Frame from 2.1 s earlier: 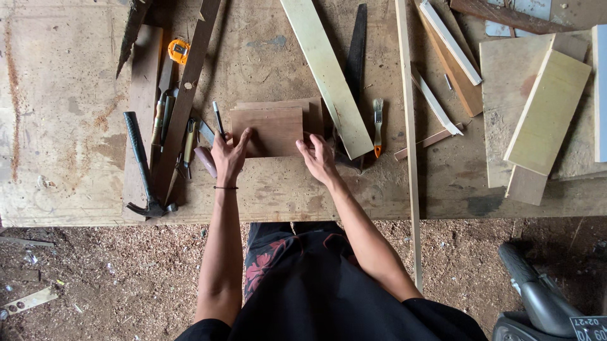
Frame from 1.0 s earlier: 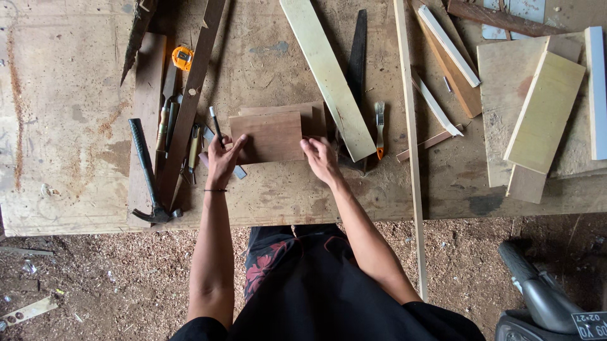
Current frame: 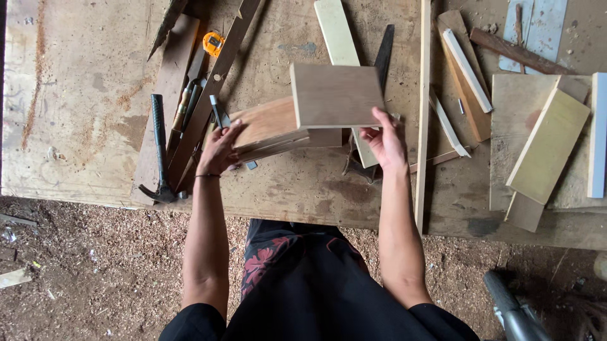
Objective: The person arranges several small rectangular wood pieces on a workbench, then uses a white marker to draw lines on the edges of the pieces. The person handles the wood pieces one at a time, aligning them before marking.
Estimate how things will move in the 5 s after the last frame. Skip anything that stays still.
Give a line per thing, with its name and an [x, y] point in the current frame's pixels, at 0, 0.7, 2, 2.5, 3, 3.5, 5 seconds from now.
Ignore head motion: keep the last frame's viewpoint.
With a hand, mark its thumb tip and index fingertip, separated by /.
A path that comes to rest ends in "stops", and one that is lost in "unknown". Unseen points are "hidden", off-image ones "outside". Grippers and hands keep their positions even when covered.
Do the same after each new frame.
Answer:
black marker with white cap: [217, 113] [242, 110] [246, 111] [267, 99] [270, 100] [269, 101] [301, 122]
reddish-brown rectangular wood piece: [268, 122] [283, 143] [260, 141] [274, 120] [279, 115] [278, 115] [273, 118]
light brown rectangular wood piece: [337, 96] [299, 116] [299, 124] [319, 122] stops
left hand: [238, 121]/[241, 129] [254, 117]/[261, 128] [253, 121]/[263, 122] [282, 117]/[267, 123] [284, 117]/[271, 121] [281, 118]/[268, 123] [287, 152]/[277, 139]
right hand: [375, 111]/[369, 113] [333, 110]/[332, 114] [330, 125]/[333, 128] [347, 138]/[350, 125] [348, 139]/[351, 128] [347, 139]/[360, 129] [292, 114]/[293, 113]

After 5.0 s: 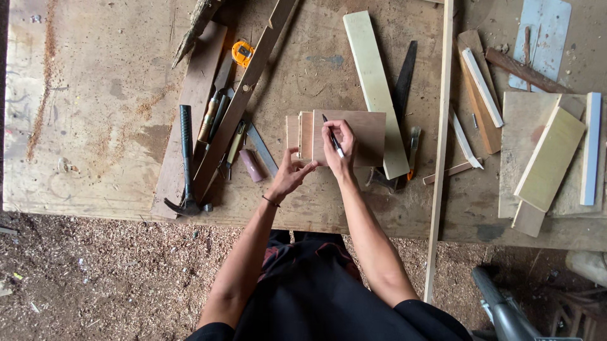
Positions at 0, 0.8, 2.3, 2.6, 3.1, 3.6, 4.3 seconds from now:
black marker with white cap: [333, 136] [331, 138] [327, 142] [321, 142] [318, 138] [316, 134] [317, 132]
left hand: [314, 165]/[298, 150] [317, 164]/[302, 148] [319, 164]/[309, 137] [319, 165]/[297, 131] stops
right hand: [323, 128]/[325, 127] [321, 131]/[324, 127] [319, 133]/[324, 131] [312, 134]/[321, 134] [309, 130]/[316, 130] [308, 129]/[316, 130] [311, 125]/[318, 127]

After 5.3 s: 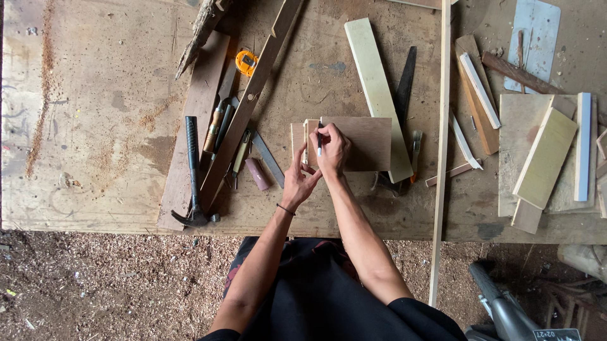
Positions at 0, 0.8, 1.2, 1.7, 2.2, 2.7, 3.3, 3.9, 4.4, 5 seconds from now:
black marker with white cap: [320, 139] [319, 139] [329, 144] [387, 154] [387, 163] [393, 152] [374, 154] [355, 154] [341, 144] [397, 139]
light brown rectangular wood piece: [357, 144] [357, 144] [357, 144] [350, 145] [346, 143] [342, 132] [328, 137] [327, 141] [324, 140] [344, 128]
left hand: [324, 171]/[303, 142] [323, 170]/[303, 141] [323, 170]/[303, 140] [315, 164]/[304, 146] [318, 166]/[316, 140] [319, 150]/[305, 118] [301, 153]/[287, 135] [308, 156]/[292, 134] [306, 152]/[297, 147] [306, 130]/[313, 129]
right hand: [313, 132]/[319, 133] [312, 132]/[319, 134] [325, 130]/[327, 137] [373, 145]/[385, 142] [381, 149]/[385, 146] [389, 134]/[382, 134] [361, 151]/[368, 140] [351, 138]/[342, 143] [336, 126]/[332, 127] [386, 121]/[386, 124]

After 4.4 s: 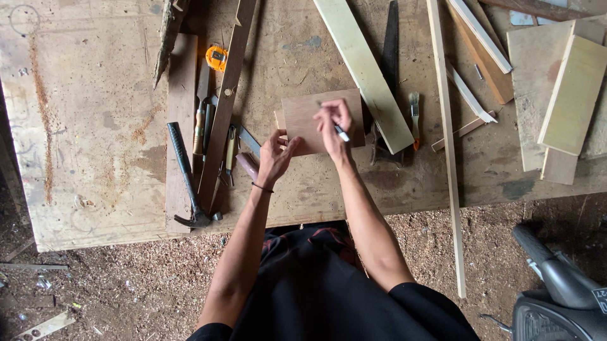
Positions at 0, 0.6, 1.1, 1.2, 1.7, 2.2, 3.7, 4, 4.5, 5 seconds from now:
black marker with white cap: [334, 123] [392, 108] [422, 131] [429, 132] [441, 135] [431, 130] [375, 139] [362, 149] [331, 156] [327, 162]
reddish-brown rectangular wood piece: [298, 123] [298, 123] [298, 123] [325, 137] [324, 113] [322, 123] [288, 119] hidden hidden hidden
light brown rectangular wood piece: [318, 122] [332, 105] [358, 116] [365, 116] [375, 104] [364, 107] [328, 125] stops
left hand: [298, 138]/[291, 134] [291, 115]/[301, 113] [312, 150]/[286, 116] [313, 160]/[298, 113] [311, 131]/[304, 102] [314, 139]/[307, 107] [265, 135]/[265, 134] [269, 134]/[276, 130] [295, 146]/[293, 135] [303, 138]/[314, 134]
right hand: [325, 106]/[322, 107] [375, 90]/[378, 93] [413, 102]/[411, 111] [420, 105]/[418, 113] [438, 103]/[431, 113] [418, 107]/[419, 114] [356, 131]/[369, 126] [363, 132]/[342, 148] [314, 146]/[317, 141] [314, 151]/[313, 147]

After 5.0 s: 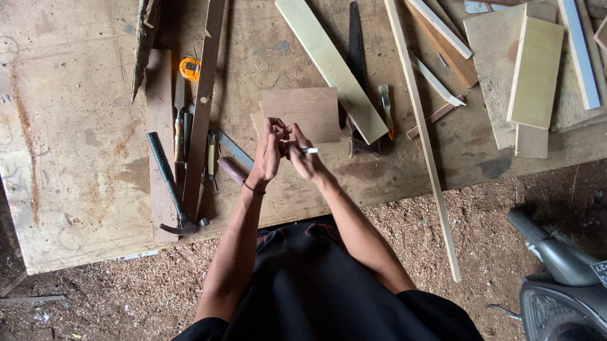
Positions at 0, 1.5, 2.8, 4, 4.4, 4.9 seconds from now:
black marker with white cap: [300, 150] [358, 134] hidden hidden hidden hidden
light brown rectangular wood piece: [301, 114] [303, 117] [248, 121] [289, 128] [299, 117] [303, 120]
left hand: [273, 128]/[284, 124] [280, 133]/[273, 134] [214, 159]/[222, 158] [221, 146]/[212, 149] [236, 133]/[231, 128] [266, 133]/[261, 121]
right hand: [287, 141]/[285, 138] [345, 127]/[353, 125] [270, 107]/[281, 95] [313, 108]/[320, 99] [333, 114]/[338, 110] [334, 120]/[344, 115]

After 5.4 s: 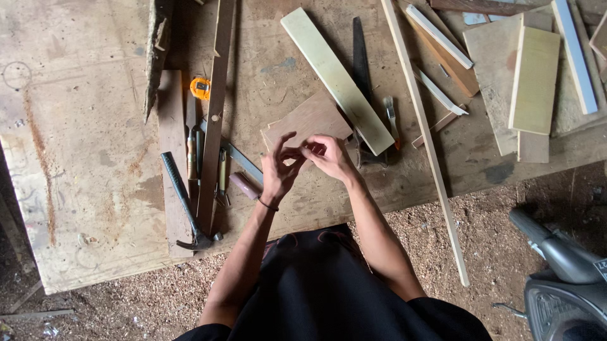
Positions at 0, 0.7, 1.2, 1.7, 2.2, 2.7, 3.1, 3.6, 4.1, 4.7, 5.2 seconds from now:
light brown rectangular wood piece: [308, 124] [301, 133] [324, 167] [323, 192] [309, 185] stops
left hand: [305, 158]/[295, 133] [281, 152]/[270, 146] [291, 187]/[287, 176] [297, 201]/[295, 192] [274, 163]/[265, 159] [276, 151]/[263, 142] [275, 152]/[262, 145] [277, 152]/[264, 144] [278, 150]/[264, 142] [329, 130]/[327, 130] [303, 127]/[297, 130]
right hand: [303, 148]/[303, 145] [337, 126]/[340, 121] [357, 125]/[357, 129] [348, 161]/[354, 154] [353, 138]/[352, 134] [319, 138]/[327, 122] [317, 138]/[326, 123] [322, 139]/[330, 124] [344, 136]/[345, 130] [323, 144]/[327, 134] [330, 125]/[340, 119]

